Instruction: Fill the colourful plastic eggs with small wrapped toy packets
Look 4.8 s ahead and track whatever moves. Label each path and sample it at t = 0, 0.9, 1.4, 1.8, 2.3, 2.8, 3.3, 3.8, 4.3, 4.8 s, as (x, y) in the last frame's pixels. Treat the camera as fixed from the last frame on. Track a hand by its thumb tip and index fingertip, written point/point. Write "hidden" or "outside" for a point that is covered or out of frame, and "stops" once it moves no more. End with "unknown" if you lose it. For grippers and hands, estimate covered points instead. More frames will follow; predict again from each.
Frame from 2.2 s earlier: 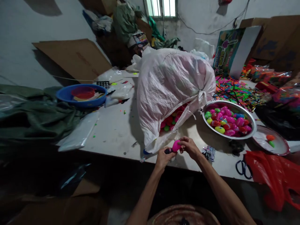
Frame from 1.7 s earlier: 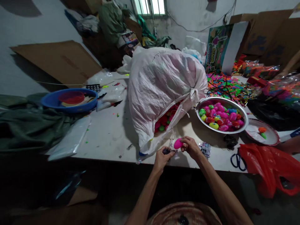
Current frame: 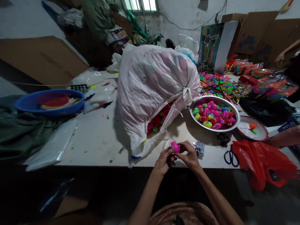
pink plastic egg: (175, 147) (179, 151) hidden hidden hidden hidden hidden hidden hidden hidden
green plastic egg: hidden hidden hidden hidden hidden (157, 140) (162, 145) (166, 149) (169, 149) (171, 147)
bunch of small printed packets: (169, 158) (173, 162) (159, 159) (145, 162) (145, 161) (148, 155) (151, 157) (155, 159) (161, 160) (167, 160)
left hand: (175, 148)/(175, 146) (177, 151)/(177, 154) (161, 150)/(160, 150) (149, 154)/(147, 154) (146, 153)/(145, 153) (151, 148)/(150, 148) (158, 151)/(156, 154) (153, 147)/(156, 153) (164, 148)/(165, 149) (170, 148)/(169, 147)
right hand: (176, 154)/(177, 145) (178, 159)/(175, 140) (191, 114)/(194, 107) (153, 132)/(152, 133) (154, 136)/(152, 132) (160, 141)/(158, 138) (166, 145)/(165, 142) (168, 154)/(169, 148) (171, 154)/(171, 147) (173, 153)/(175, 148)

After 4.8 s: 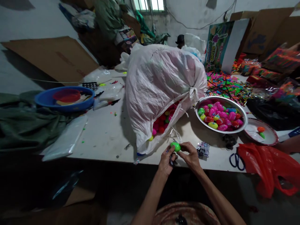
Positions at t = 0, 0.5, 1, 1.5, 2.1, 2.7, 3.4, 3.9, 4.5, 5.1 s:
green plastic egg: (175, 146) (179, 146) (200, 128) (218, 111) stops
red plastic egg: hidden hidden hidden hidden hidden (165, 143) (183, 138) (178, 148) (178, 146) (178, 143)
bunch of small printed packets: (172, 159) (175, 158) (166, 154) (152, 155) (149, 156) (160, 152) (164, 153) (167, 154) (173, 155) (176, 156)
left hand: (175, 147)/(173, 146) (181, 148)/(180, 149) (168, 148)/(167, 145) (155, 149)/(152, 149) (152, 150)/(152, 150) (168, 149)/(166, 148) (168, 144)/(168, 150) (169, 143)/(171, 152) (177, 145)/(177, 145) (181, 145)/(181, 147)
right hand: (178, 152)/(179, 147) (180, 153)/(183, 139) (211, 110)/(216, 102) (160, 131)/(158, 128) (161, 132)/(161, 127) (165, 146)/(165, 142) (180, 140)/(181, 138) (176, 149)/(178, 146) (178, 152)/(181, 147) (183, 150)/(182, 146)

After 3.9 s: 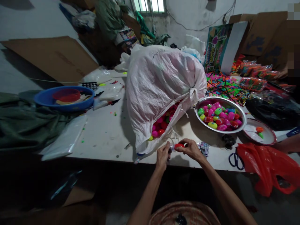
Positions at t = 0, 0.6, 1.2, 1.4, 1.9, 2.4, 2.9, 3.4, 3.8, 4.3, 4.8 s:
pink plastic egg: hidden hidden hidden hidden hidden hidden (167, 147) (178, 144) (176, 147) (178, 144) (182, 141)
bunch of small printed packets: (168, 153) (173, 154) (176, 155) (178, 157) (171, 154) (153, 154) (158, 151) (162, 152) (166, 154) (175, 154) (177, 153)
left hand: (169, 142)/(171, 151) (177, 145)/(178, 144) (181, 144)/(181, 146) (184, 148)/(183, 149) (174, 147)/(173, 145) (158, 148)/(154, 150) (168, 151)/(162, 146) (167, 145)/(165, 150) (170, 144)/(171, 151) (177, 145)/(177, 147) (181, 144)/(180, 145)
right hand: (176, 148)/(178, 146) (178, 151)/(181, 146) (183, 149)/(182, 145) (183, 152)/(184, 140) (222, 111)/(230, 102) (158, 129)/(156, 129) (169, 148)/(169, 146) (179, 146)/(179, 143) (177, 152)/(178, 144) (179, 150)/(182, 147) (183, 144)/(182, 137)

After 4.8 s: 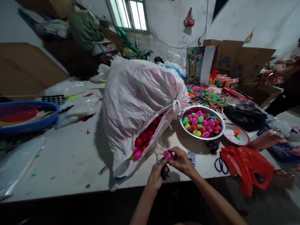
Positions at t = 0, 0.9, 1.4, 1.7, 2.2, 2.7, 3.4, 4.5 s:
red plastic egg: hidden (138, 143) (159, 165) (159, 165) (163, 163) (162, 165) (163, 160) (184, 127)
bunch of small printed packets: (164, 169) (133, 181) (142, 173) (147, 172) (149, 172) (154, 173) (159, 172) (159, 172)
left hand: (168, 158)/(167, 160) (137, 172)/(135, 171) (150, 165)/(146, 169) (154, 164)/(152, 167) (151, 161)/(153, 166) (157, 161)/(158, 161) (165, 161)/(164, 158) (162, 162)/(162, 159)
right hand: (170, 158)/(168, 151) (141, 146)/(141, 141) (162, 164)/(159, 162) (162, 164)/(159, 162) (164, 164)/(164, 159) (164, 169)/(165, 163) (165, 166)/(169, 156) (184, 132)/(185, 125)

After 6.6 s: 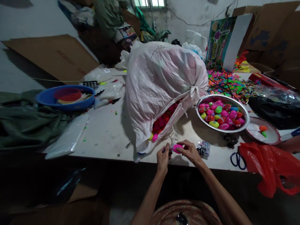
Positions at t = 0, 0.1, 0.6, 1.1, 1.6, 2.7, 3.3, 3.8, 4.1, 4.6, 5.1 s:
pink plastic egg: hidden hidden hidden hidden hidden hidden (161, 136) (170, 147) (176, 144) (185, 146) (185, 148)
bunch of small printed packets: (167, 153) (168, 153) (172, 152) (174, 152) (176, 154) (155, 158) (148, 159) (164, 152) (170, 145) (168, 152) (171, 151)
left hand: (169, 144)/(170, 151) (171, 144)/(171, 149) (176, 144)/(176, 149) (180, 146)/(178, 145) (181, 144)/(179, 148) (158, 149)/(158, 151) (152, 150)/(152, 151) (173, 151)/(171, 154) (175, 147)/(173, 144) (175, 146)/(172, 150) (175, 143)/(176, 150)
right hand: (177, 149)/(176, 145) (177, 150)/(176, 143) (181, 151)/(182, 145) (182, 151)/(183, 145) (183, 150)/(184, 146) (168, 129)/(166, 126) (161, 137)/(161, 135) (175, 146)/(172, 143) (174, 144)/(175, 137) (185, 147)/(182, 142) (187, 147)/(185, 144)

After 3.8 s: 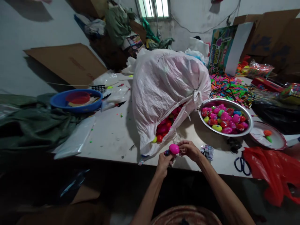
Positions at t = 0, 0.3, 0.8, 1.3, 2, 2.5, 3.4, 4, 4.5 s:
pink plastic egg: (174, 149) (180, 146) (189, 149) (188, 151) (187, 151) (188, 146) (190, 144) hidden hidden
bunch of small printed packets: (168, 154) (174, 148) (172, 154) (175, 154) (179, 156) (182, 156) (185, 152) (167, 154) (162, 152)
left hand: (176, 154)/(175, 157) (179, 150)/(176, 147) (179, 148)/(176, 153) (178, 146)/(179, 153) (182, 146)/(185, 153) (186, 147)/(184, 148) (191, 143)/(190, 146) (167, 143)/(166, 144) (164, 146)/(162, 148)
right hand: (179, 149)/(176, 145) (177, 146)/(178, 140) (188, 150)/(186, 145) (191, 149)/(189, 147) (189, 154)/(188, 146) (189, 151)/(191, 146) (190, 150)/(189, 139) (190, 116)/(190, 111) (168, 128)/(167, 123)

